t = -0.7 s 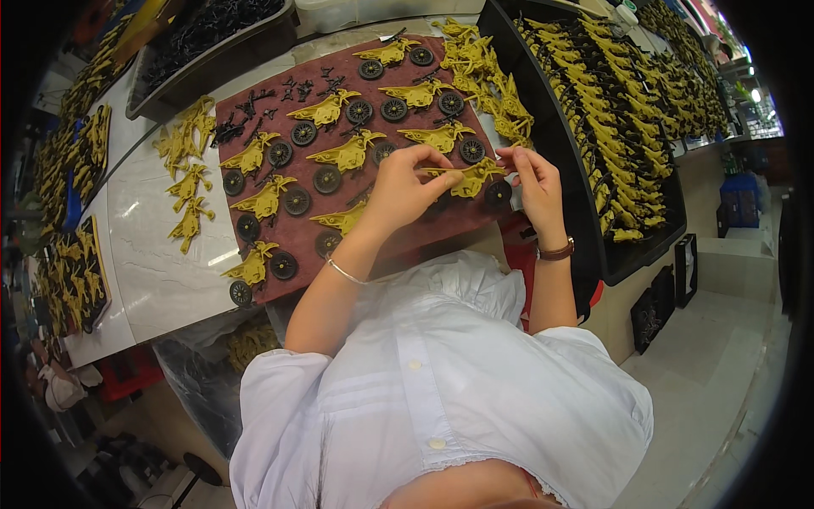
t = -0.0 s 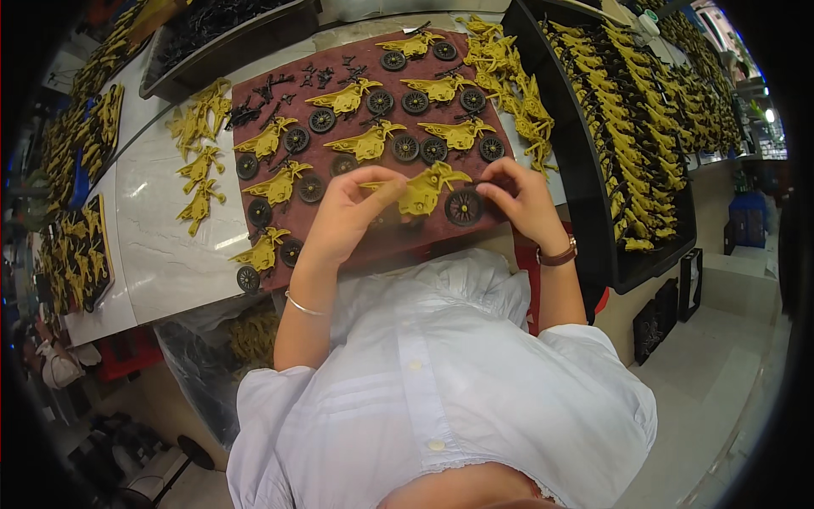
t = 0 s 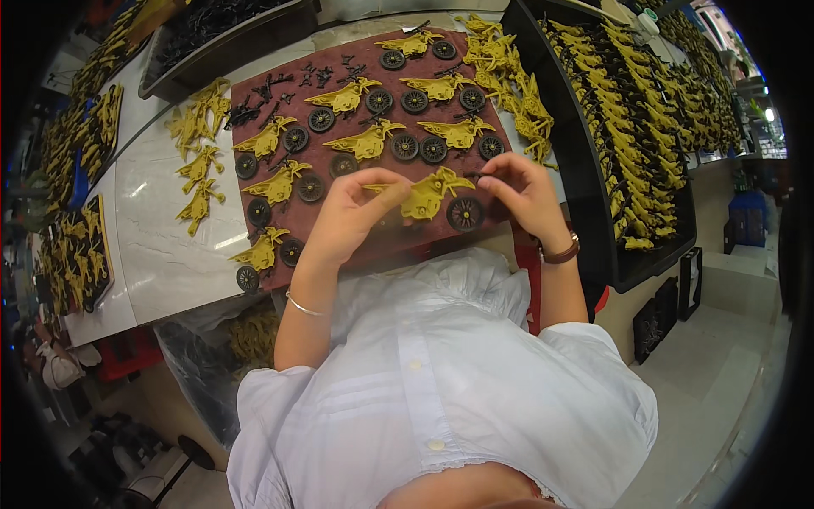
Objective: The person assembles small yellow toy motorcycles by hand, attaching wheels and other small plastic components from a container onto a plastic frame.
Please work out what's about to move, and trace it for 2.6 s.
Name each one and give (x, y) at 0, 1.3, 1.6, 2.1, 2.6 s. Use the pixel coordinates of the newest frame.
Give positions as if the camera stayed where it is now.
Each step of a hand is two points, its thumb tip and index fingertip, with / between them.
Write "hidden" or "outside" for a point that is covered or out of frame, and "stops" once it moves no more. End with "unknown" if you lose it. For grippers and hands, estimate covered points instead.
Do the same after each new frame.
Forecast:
yellow toy motorcycle with black wheels: (424, 200) (443, 223) (425, 221) (433, 195) (380, 180)
small black plastic handlebar: (477, 174) (463, 193) (437, 185) (437, 159) (380, 142)
yellow plastic motorcycle body panel: hidden hidden (531, 126) (523, 105) (475, 181)
left hand: (401, 185)/(409, 185) (407, 205)/(430, 206) (377, 217)/(404, 211) (380, 185)/(412, 175) (319, 189)/(354, 166)
right hand: (482, 188)/(484, 176) (480, 192)/(469, 180) (524, 143)/(537, 131) (543, 127)/(545, 124) (499, 206)/(508, 199)

